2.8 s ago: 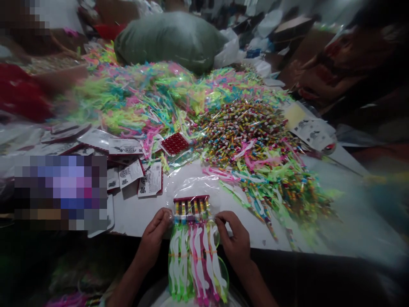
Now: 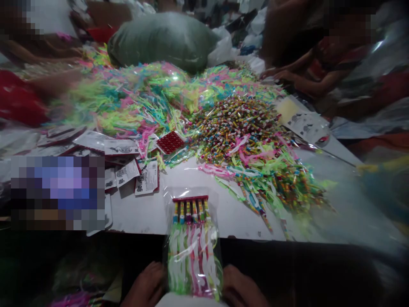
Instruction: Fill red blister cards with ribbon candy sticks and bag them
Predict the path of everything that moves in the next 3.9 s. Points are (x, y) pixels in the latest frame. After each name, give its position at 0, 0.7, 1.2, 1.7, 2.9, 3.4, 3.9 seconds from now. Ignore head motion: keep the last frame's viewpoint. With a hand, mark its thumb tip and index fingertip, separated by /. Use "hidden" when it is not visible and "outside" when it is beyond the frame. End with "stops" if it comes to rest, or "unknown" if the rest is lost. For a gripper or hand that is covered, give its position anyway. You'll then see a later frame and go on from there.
clear bag of carded ribbon candy sticks: (193, 243) (189, 172) (190, 173) (180, 165) hidden hidden outside
left hand: (166, 280)/(172, 284) (165, 176)/(166, 190) (167, 176)/(171, 184) (138, 157)/(137, 181) unknown
right hand: (225, 287)/(224, 298) (219, 160)/(223, 164) (216, 182)/(221, 186) (224, 132)/(228, 142) unknown

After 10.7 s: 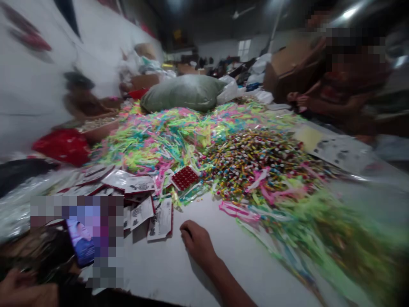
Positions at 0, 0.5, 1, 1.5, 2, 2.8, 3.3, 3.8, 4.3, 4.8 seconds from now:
red blister card: (185, 178) (185, 178) (186, 178) (181, 179) (187, 182) (196, 188) (198, 189) (199, 249) outside (199, 291)
right hand: (186, 232)/(182, 233) (185, 233)/(182, 233) (186, 194)/(189, 184) (175, 189)/(188, 166) (188, 198)/(188, 183) (210, 190)/(208, 187) (204, 188)/(208, 190) (216, 238)/(208, 245) (197, 226)/(197, 231) (224, 239)/(219, 231)

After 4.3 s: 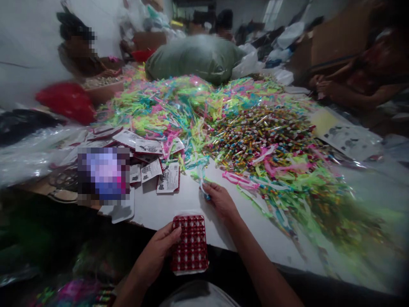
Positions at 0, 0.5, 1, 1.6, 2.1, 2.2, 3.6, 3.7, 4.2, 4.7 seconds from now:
red blister card: (190, 244) (201, 228) (208, 216) (216, 222) (223, 226) stops
green ribbon candy stick: (254, 200) (254, 200) (254, 200) (263, 212) (230, 197) (225, 197) (208, 195) (208, 195) (209, 196) (211, 193)
pink ribbon candy stick: (261, 155) (261, 155) (261, 155) (261, 155) (261, 155) (261, 155) (261, 155) (261, 155) (261, 155) (250, 167)
left hand: (182, 226)/(189, 217) (196, 216)/(189, 198) (199, 208)/(197, 194) (207, 223)/(209, 213) (213, 226)/(216, 215) (214, 226)/(216, 215) (214, 226)/(215, 216) (214, 226)/(215, 215) (209, 207)/(204, 194) (210, 205)/(213, 206)
right hand: (203, 182)/(202, 188) (225, 197)/(221, 191) (267, 194)/(261, 190) (280, 228)/(281, 229) (222, 206)/(225, 201) (216, 203)/(216, 197) (248, 194)/(245, 193) (245, 182)/(243, 179) (233, 177)/(234, 178) unknown

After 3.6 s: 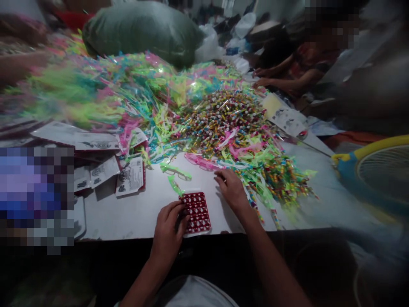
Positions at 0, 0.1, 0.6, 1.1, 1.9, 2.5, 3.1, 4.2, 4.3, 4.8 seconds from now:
green ribbon candy stick: (176, 187) (176, 187) (177, 188) (179, 184) (178, 184) (178, 186) (178, 187) (163, 177) stops
pink ribbon candy stick: (228, 140) (228, 140) (228, 140) (217, 152) (193, 180) (201, 179) (194, 178) (171, 190) stops
blue ribbon candy stick: hidden hidden hidden hidden hidden hidden hidden hidden (212, 168) (208, 177)
left hand: (186, 216)/(186, 206) (186, 216)/(185, 206) (179, 198)/(173, 187) (180, 197)/(183, 196) (180, 198)/(183, 194) (183, 195)/(184, 196) (180, 197)/(183, 198) (171, 198)/(179, 192) (172, 199)/(178, 190) (180, 201)/(179, 194)
right hand: (215, 178)/(213, 177) (213, 166)/(210, 165) (202, 164)/(202, 165) unknown

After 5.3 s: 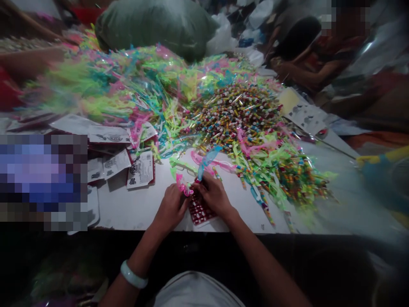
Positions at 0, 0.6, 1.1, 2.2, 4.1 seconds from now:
blue ribbon candy stick: (206, 164) (191, 174) stops
pink ribbon candy stick: hidden hidden (226, 170) (190, 195) (187, 196)
green ribbon candy stick: hidden hidden hidden (231, 168) (193, 210)
right hand: (194, 184)/(196, 186) (195, 189)/(190, 188) (240, 169)/(239, 169) (199, 203)/(195, 194) (205, 204)/(201, 203)

